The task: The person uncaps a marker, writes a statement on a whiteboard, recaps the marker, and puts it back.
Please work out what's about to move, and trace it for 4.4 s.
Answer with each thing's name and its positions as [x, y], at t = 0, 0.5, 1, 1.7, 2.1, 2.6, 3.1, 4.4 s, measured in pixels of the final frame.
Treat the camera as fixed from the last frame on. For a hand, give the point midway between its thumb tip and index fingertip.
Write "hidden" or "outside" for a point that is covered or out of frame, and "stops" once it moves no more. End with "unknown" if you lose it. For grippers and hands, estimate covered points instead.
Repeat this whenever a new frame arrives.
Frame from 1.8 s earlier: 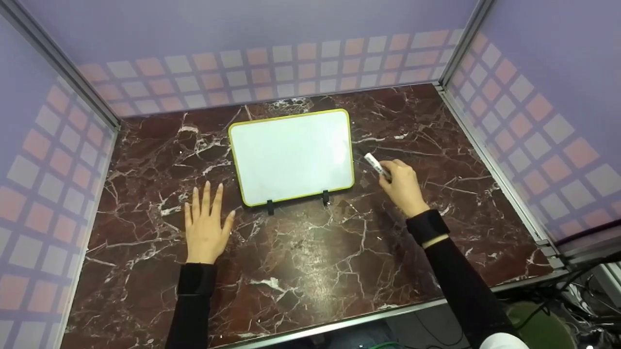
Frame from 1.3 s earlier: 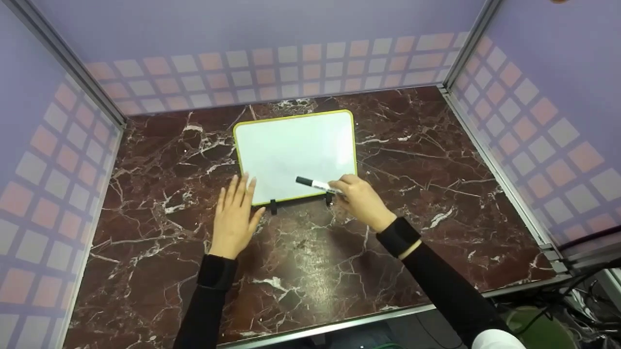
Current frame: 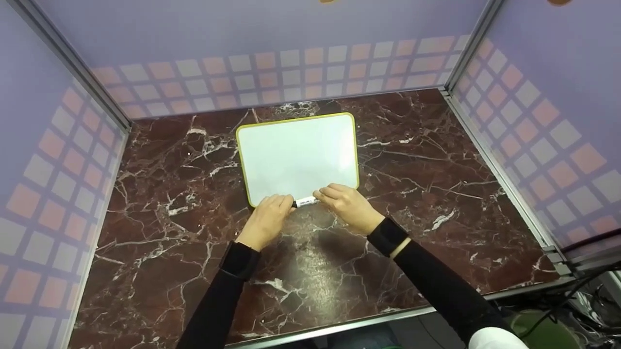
white marker pen: [311, 200] [309, 203] [326, 193] [350, 181] [347, 182] [340, 176] [317, 183] [329, 191]
black marker cap: [293, 205] [294, 206] [260, 201] [223, 197] [223, 198] [222, 200] stops

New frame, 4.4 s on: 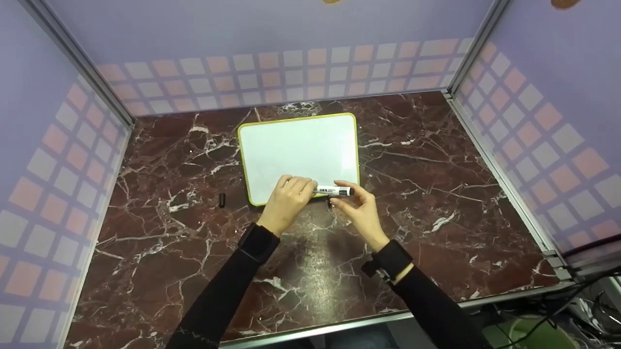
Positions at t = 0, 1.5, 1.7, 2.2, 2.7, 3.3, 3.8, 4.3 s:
white marker pen: [329, 190] [316, 157] [311, 157] [305, 153] [287, 153] [284, 160] stops
left hand: [310, 183] [240, 181] [240, 183] [231, 195] [230, 191] unknown
right hand: [331, 187] [309, 151] [299, 151] [286, 148] [268, 148] [267, 157] stops

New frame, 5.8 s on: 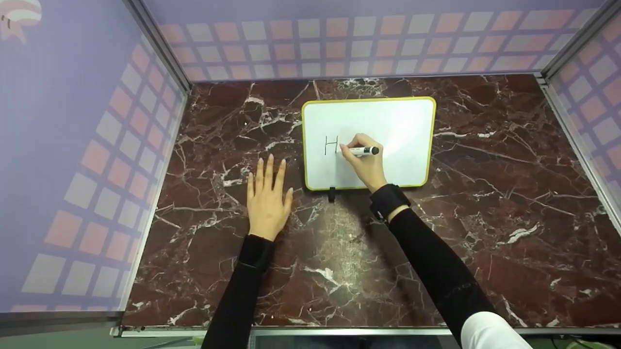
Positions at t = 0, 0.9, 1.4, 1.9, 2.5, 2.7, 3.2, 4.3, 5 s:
white marker pen: [358, 150] [370, 147] [370, 149] [378, 139] [376, 147] [380, 144] [383, 142] [392, 143] [396, 143]
right hand: [343, 145] [352, 140] [352, 144] [359, 130] [359, 141] [363, 136] [365, 134] [377, 136] [379, 135]

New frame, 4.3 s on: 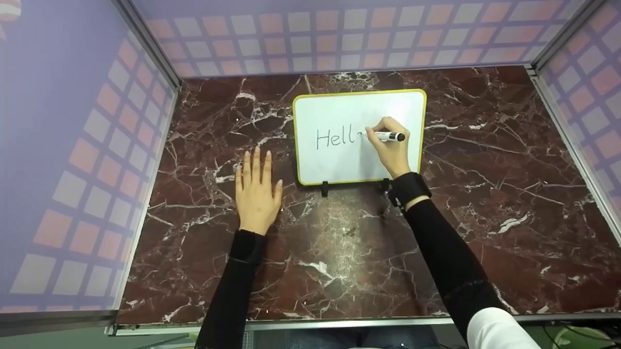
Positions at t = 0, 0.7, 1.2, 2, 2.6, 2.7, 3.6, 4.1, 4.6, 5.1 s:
white marker pen: [383, 136] [387, 136] [404, 138] [401, 140] [406, 138] [406, 135] [411, 141] [419, 137] [418, 136] [424, 135]
right hand: [368, 130] [370, 128] [386, 131] [384, 133] [389, 132] [389, 129] [397, 134] [402, 128] [402, 129] [409, 125]

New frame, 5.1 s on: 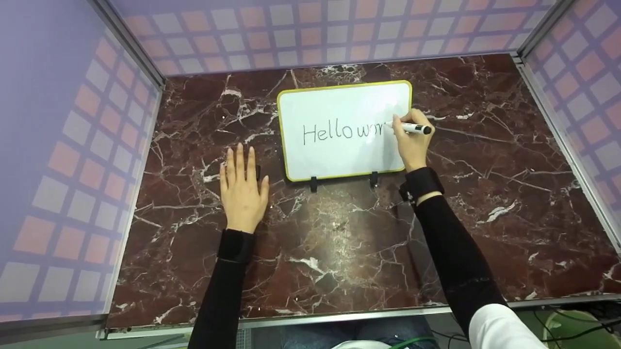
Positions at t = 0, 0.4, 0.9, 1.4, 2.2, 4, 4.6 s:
white marker pen: [409, 127] [411, 121] [417, 130] [422, 122] [418, 126] [426, 123] [426, 128]
right hand: [394, 117] [395, 112] [402, 121] [405, 113] [402, 119] [411, 115] [414, 121]

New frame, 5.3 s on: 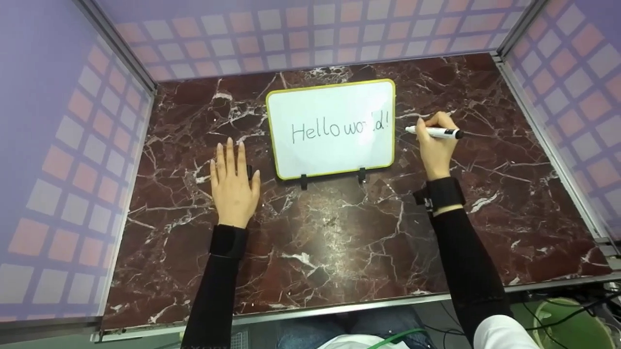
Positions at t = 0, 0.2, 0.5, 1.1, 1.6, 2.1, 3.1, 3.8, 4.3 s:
white marker pen: [434, 132] [437, 134] [441, 139] [434, 139] [433, 141] [402, 139] hidden [357, 166] [354, 169]
black marker cap: [249, 172] [249, 172] [249, 172] [251, 169] [251, 167] [297, 151] [334, 165] [321, 174] [322, 171]
right hand: [419, 122] [421, 124] [423, 127] [417, 127] [415, 129] [385, 131] unknown

